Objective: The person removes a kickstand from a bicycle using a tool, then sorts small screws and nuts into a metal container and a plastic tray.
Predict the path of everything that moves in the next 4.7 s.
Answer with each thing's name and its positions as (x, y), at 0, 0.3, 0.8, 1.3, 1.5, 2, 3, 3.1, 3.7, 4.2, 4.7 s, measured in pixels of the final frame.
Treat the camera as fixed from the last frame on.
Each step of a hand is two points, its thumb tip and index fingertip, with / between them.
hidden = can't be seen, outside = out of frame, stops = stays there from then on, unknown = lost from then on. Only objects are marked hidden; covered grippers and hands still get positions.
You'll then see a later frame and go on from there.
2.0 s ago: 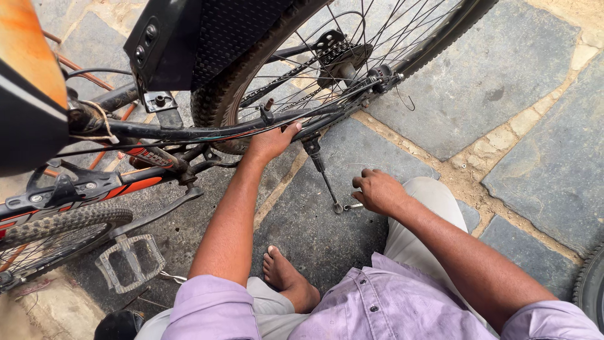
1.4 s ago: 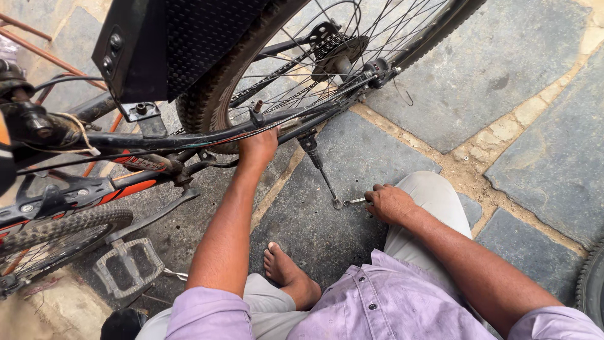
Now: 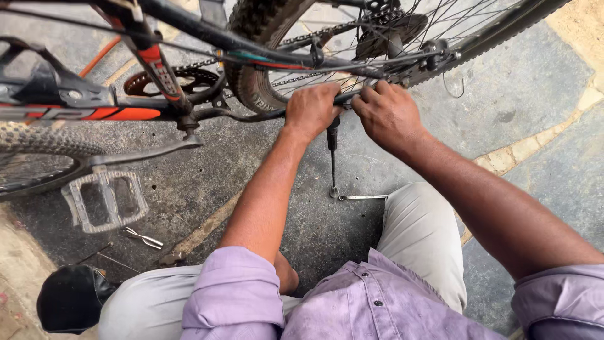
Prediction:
left hand: (341, 110)/(332, 97) (333, 108)/(333, 97) (329, 105)/(341, 94) (326, 108)/(338, 100) (323, 109)/(336, 102) (326, 112)/(331, 98) (341, 119)/(334, 106) (340, 120)/(333, 107) (338, 112)/(336, 95) (332, 107)/(333, 93) (328, 108)/(331, 94)
right hand: (365, 110)/(365, 109) (342, 116)/(349, 111) (356, 107)/(361, 94) (353, 105)/(364, 99) (353, 105)/(367, 101) (355, 111)/(359, 103) (361, 117)/(373, 123) (361, 118)/(375, 124) (358, 110)/(371, 106) (349, 106)/(372, 105) (369, 116)/(371, 113)

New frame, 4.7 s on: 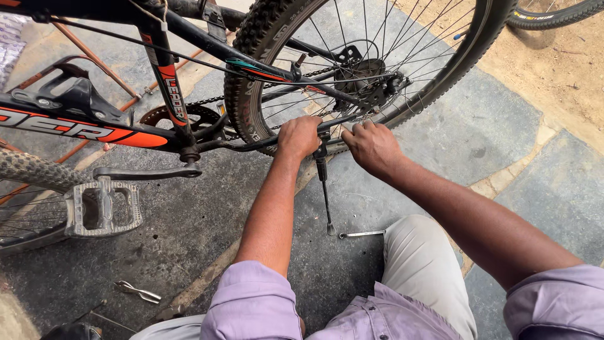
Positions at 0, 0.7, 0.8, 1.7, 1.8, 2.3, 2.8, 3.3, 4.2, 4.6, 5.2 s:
left hand: (316, 139)/(318, 128) (318, 139)/(315, 134) (318, 138)/(315, 134) (316, 132)/(311, 128) (315, 131)/(310, 127) (317, 133)/(308, 133) (324, 135)/(310, 137) (319, 148)/(307, 138) (320, 147)/(314, 136) (320, 141)/(315, 136) (316, 151)/(309, 139)
right hand: (352, 141)/(354, 139) (322, 135)/(324, 132) (323, 138)/(325, 132) (319, 134)/(328, 128) (319, 140)/(327, 130) (324, 139)/(329, 133) (328, 138)/(330, 131) (326, 145)/(329, 135) (329, 145)/(332, 134) (326, 144)/(326, 130) (324, 143)/(325, 133)

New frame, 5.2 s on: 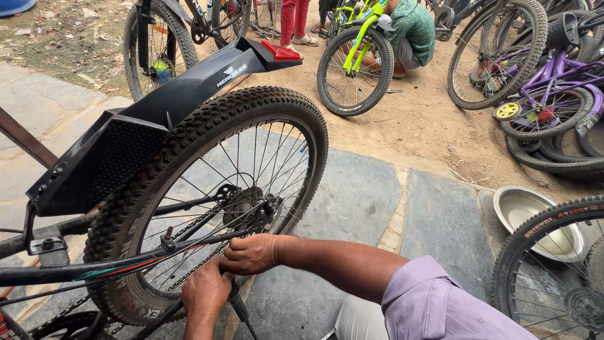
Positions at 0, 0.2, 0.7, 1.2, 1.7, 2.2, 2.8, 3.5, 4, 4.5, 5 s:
black kickstand: (244, 318) (244, 318) (244, 318) (244, 318) (244, 318) (268, 279) (274, 245) (269, 287) stops
small silver spanner: hidden hidden hidden hidden (286, 280) (291, 274) (288, 238) (277, 279) (239, 273) stops
left hand: (231, 278)/(221, 269) (228, 273)/(219, 265) (232, 264)/(226, 260) (220, 271)/(227, 252) (231, 276)/(222, 270) (234, 275)/(224, 268) (233, 277)/(221, 270) (231, 275)/(223, 264) (236, 286)/(234, 285) (227, 269)/(231, 265) (225, 265)/(229, 265)
right hand: (233, 271)/(229, 260) (233, 269)/(231, 260) (240, 255)/(239, 249) (271, 260)/(271, 253) (282, 290)/(280, 288) (284, 271)/(286, 275) (290, 236)/(295, 236) (279, 278)/(269, 272) (242, 273)/(231, 256) (242, 274)/(236, 264) (241, 275)/(238, 262)

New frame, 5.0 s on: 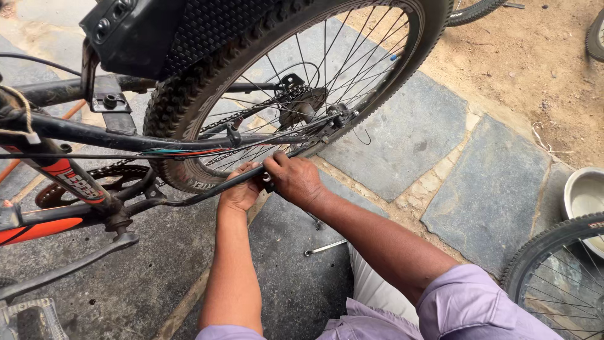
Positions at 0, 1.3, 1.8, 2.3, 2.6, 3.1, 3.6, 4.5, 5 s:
small silver spanner: (268, 177) (270, 166) (269, 167) (275, 161) (268, 154) (265, 154) (262, 152) stops
left hand: (253, 162)/(257, 163) (249, 156)/(257, 155) (253, 159)/(257, 156) (256, 170)/(262, 163) (268, 174)/(260, 168) (260, 168)/(260, 172) (263, 167)/(261, 175) (255, 166)/(265, 169) (258, 166)/(261, 172)
right hand: (270, 179)/(271, 165) (272, 170)/(269, 154) (273, 169)/(269, 156) (275, 165)/(263, 152) (274, 165)/(265, 154) (274, 164)/(263, 152) (271, 163)/(261, 149) stops

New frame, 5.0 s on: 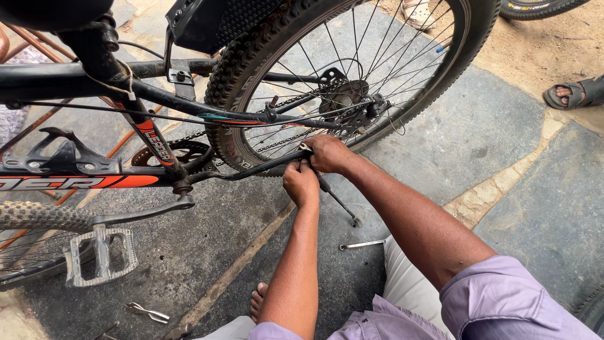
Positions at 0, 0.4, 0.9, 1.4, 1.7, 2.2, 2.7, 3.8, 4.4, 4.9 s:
small silver spanner: (306, 147) (303, 147) (311, 142) (298, 140) (294, 136) (301, 140) (295, 146) (302, 144) (310, 155) (316, 164)
left hand: (303, 158)/(305, 164) (305, 160)/(313, 160) (284, 181)/(279, 179) (81, 132)/(77, 119) (242, 144)/(240, 134) (281, 152)/(290, 145) (280, 161)/(282, 161) (266, 181)/(263, 176) (191, 71)/(195, 76) (246, 131)/(250, 136)
right hand: (313, 158)/(305, 144) (314, 157)/(303, 144) (307, 153)/(309, 145) (290, 143)/(307, 145) (290, 141)/(301, 141) (296, 144)/(304, 145) (300, 158)/(297, 152) (302, 157)/(296, 155) (298, 163)/(302, 161) (321, 171)/(301, 156)

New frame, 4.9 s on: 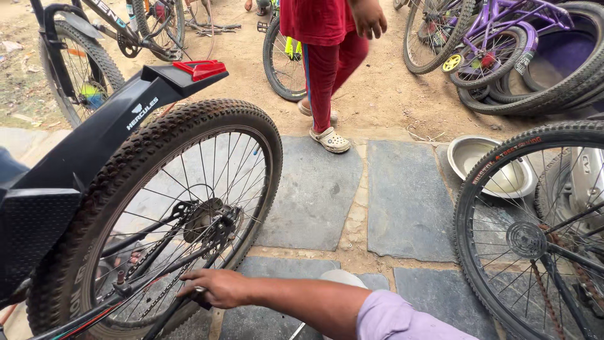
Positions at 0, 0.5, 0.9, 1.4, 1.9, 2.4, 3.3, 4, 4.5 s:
black and orange bicycle: (71, 316) (31, 334) outside outside outside outside stops
black kickstand: (230, 312) (233, 318) (227, 314) outside outside outside hidden hidden hidden
small silver spanner: (200, 290) (240, 305) (260, 312) (235, 310) outside outside outside outside outside
right hand: (209, 292)/(179, 294) (259, 321)/(249, 311) (269, 315)/(257, 312) (242, 322)/(231, 328) outside outside outside outside outside

